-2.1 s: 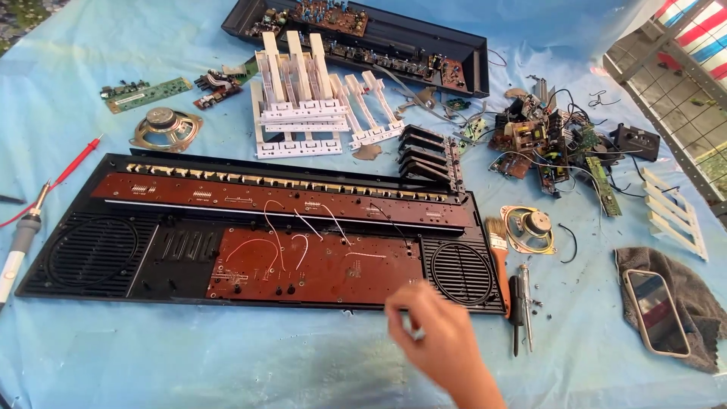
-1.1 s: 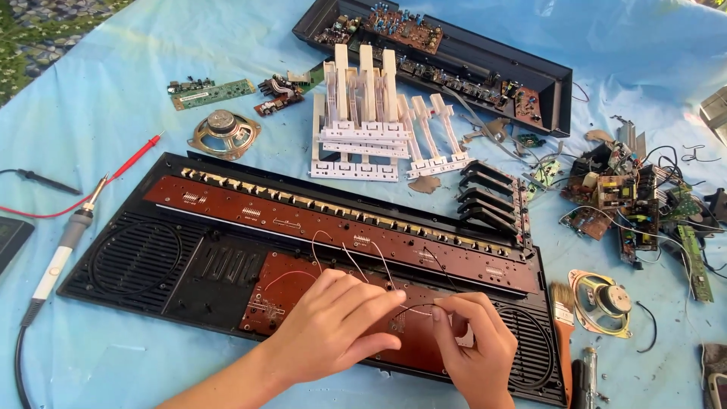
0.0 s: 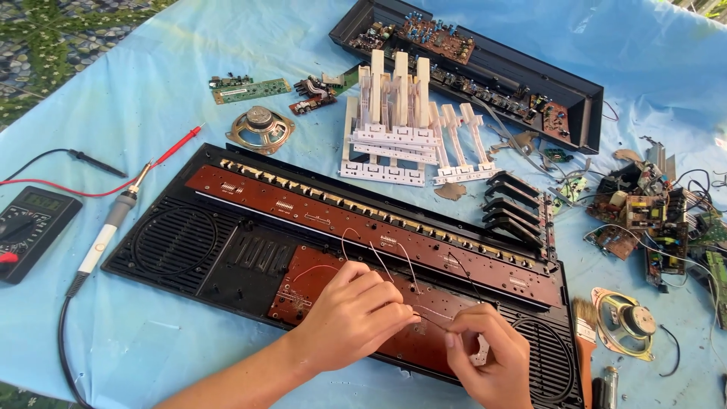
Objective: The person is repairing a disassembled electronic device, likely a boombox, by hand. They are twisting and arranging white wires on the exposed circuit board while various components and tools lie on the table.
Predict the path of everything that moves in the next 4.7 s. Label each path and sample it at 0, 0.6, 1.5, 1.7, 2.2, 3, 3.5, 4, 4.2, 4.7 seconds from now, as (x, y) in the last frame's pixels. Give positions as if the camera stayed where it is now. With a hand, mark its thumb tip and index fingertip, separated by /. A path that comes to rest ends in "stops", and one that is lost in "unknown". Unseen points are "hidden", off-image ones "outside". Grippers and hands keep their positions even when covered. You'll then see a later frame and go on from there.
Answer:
short thin dark wire: (432, 322) (433, 322) (483, 304) (507, 298) (505, 298) (417, 324) (405, 335) (409, 343) (431, 326) hidden
left hand: (419, 316)/(405, 316) (408, 307)/(413, 309) (422, 318)/(411, 316) (419, 316)/(410, 310) (420, 322)/(411, 319) (409, 302)/(411, 286) (410, 304)/(410, 289) (410, 306)/(410, 290) (415, 321)/(410, 300) (409, 322)/(406, 316)
right hand: (447, 331)/(449, 334) (446, 335)/(441, 332) (469, 325)/(465, 333) (505, 312)/(501, 321) (506, 305)/(502, 313) (435, 327)/(433, 327) (423, 337)/(421, 337) (424, 341)/(420, 342) (435, 327)/(431, 324) (488, 320)/(481, 314)

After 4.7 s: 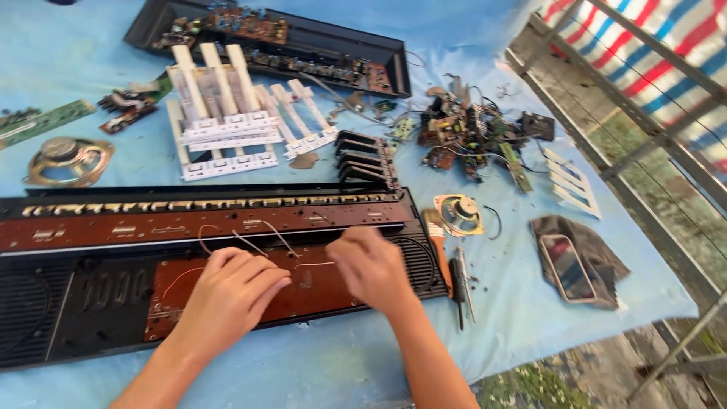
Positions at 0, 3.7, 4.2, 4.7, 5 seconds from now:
left hand: (287, 283)/(284, 279) (228, 263)/(237, 234) (222, 264)/(231, 230) (222, 258)/(229, 226) (219, 255)/(226, 226)

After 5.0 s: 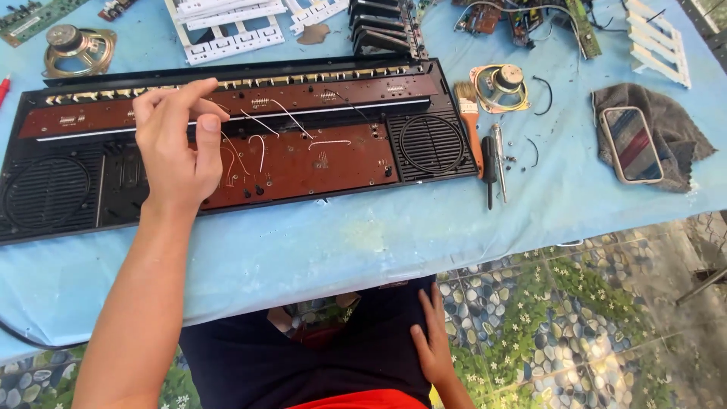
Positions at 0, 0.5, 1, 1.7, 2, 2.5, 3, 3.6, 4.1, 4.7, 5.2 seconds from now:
short thin dark wire: (536, 152) (536, 152) (536, 152) (536, 152) (536, 152) (536, 152) (536, 152) (536, 152) (536, 152) (540, 121) (281, 119)
left hand: (209, 114)/(217, 87) (205, 110)/(212, 85) (219, 116)/(225, 88) (213, 112)/(220, 107) (225, 112)/(236, 104) (224, 119)/(245, 98) (241, 128)/(247, 95) (253, 138)/(260, 103) (253, 137)/(261, 103) (263, 148)/(273, 120) (280, 159)/(274, 119)
right hand: (413, 328)/(419, 293) (410, 330)/(436, 310) unknown

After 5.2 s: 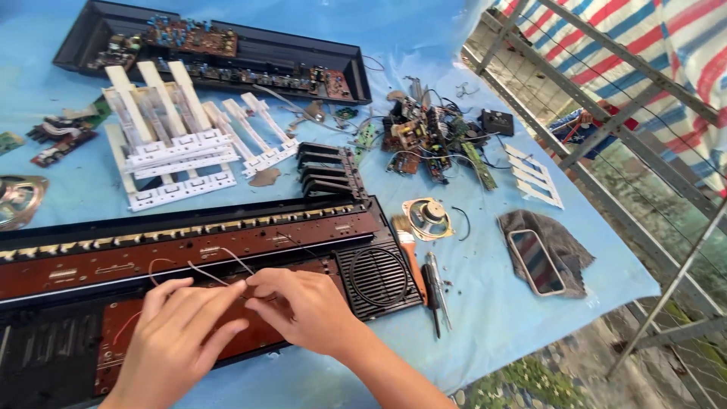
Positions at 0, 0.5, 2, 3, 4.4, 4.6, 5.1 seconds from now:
short thin dark wire: (248, 289) (232, 294) (235, 275) (235, 311) hidden hidden hidden
left hand: (242, 323)/(238, 285) (224, 311)/(227, 294) (212, 290)/(211, 295) (231, 307)/(232, 314) (235, 308)/(223, 329) (240, 308)/(230, 327) (240, 300)/(239, 302)
right hand: (255, 299)/(256, 282) (241, 298)/(249, 290) (284, 269)/(279, 267) (255, 305)/(260, 309) (258, 309)/(258, 314) (262, 310)/(253, 322) (265, 296)/(269, 303)

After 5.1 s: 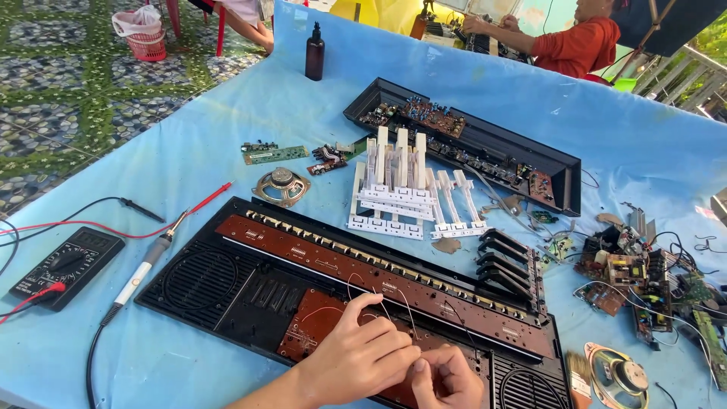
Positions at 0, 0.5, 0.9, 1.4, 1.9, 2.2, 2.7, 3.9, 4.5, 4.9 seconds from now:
short thin dark wire: hidden hidden hidden hidden (424, 350) (424, 352) (420, 350) (430, 367) (422, 355) (416, 359)
left hand: (415, 354)/(412, 355) (428, 366)/(402, 371) (433, 361)/(407, 370) (385, 321)/(384, 328) (412, 345)/(419, 347) (413, 345)/(419, 345) (406, 340)/(414, 346) (414, 355)/(421, 358) (404, 348)/(408, 347) (404, 348)/(403, 357)
right hand: (417, 358)/(417, 366) (421, 364)/(421, 372) (428, 364)/(428, 374) (430, 366)/(424, 367) (427, 354)/(421, 351) (429, 358)/(420, 361) (427, 358)/(423, 355) (445, 365)/(432, 379) (431, 358)/(425, 363) (426, 365)/(424, 361)

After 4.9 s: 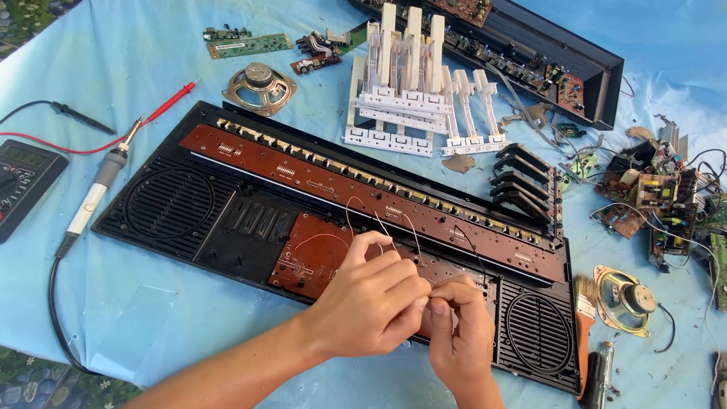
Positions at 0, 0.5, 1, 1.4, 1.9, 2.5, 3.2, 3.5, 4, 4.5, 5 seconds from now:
short thin dark wire: (429, 298) (440, 331) (441, 318) (438, 314) (431, 310) (425, 307) (421, 309) (426, 313) (433, 318) (437, 308) hidden
left hand: (419, 290)/(416, 299) (434, 325)/(428, 336) (425, 306)/(430, 317) (422, 299)/(426, 309) (421, 301)/(413, 309) (421, 301)/(414, 313) (417, 304)/(408, 320) (421, 309)/(410, 334) (427, 314)/(417, 329) (430, 305)/(413, 319) (433, 301)/(411, 317)
right hand: (438, 301)/(435, 296) (448, 338)/(450, 326) (458, 318)/(438, 331) (450, 310)/(440, 327) (439, 314)/(434, 314) (435, 313)/(435, 309) (428, 313)/(430, 310) (433, 313)/(434, 314) (442, 325)/(439, 319) (443, 304)/(435, 331) (438, 303)/(429, 308)

